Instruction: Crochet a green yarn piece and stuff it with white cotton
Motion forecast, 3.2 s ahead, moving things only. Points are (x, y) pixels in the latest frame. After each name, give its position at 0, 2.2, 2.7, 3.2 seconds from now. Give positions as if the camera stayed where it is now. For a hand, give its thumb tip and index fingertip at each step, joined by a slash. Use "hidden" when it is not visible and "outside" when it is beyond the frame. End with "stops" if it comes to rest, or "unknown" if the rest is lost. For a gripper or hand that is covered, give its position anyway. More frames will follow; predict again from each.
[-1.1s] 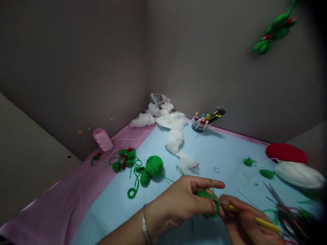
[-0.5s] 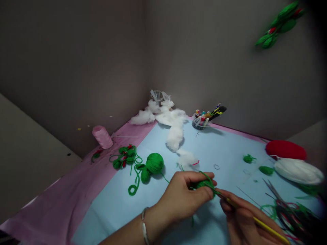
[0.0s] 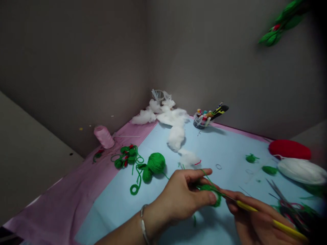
yellow-handled crochet hook: (255, 213) (235, 209) (237, 211) (250, 213)
green crochet piece: (212, 195) (223, 209) (224, 214) (213, 202)
left hand: (232, 207)/(216, 172) (257, 231)/(211, 170) (252, 237)/(214, 173) (242, 213)/(214, 169)
right hand: (245, 211)/(238, 199) (230, 220)/(224, 214) (243, 238)/(232, 222) (260, 224)/(245, 209)

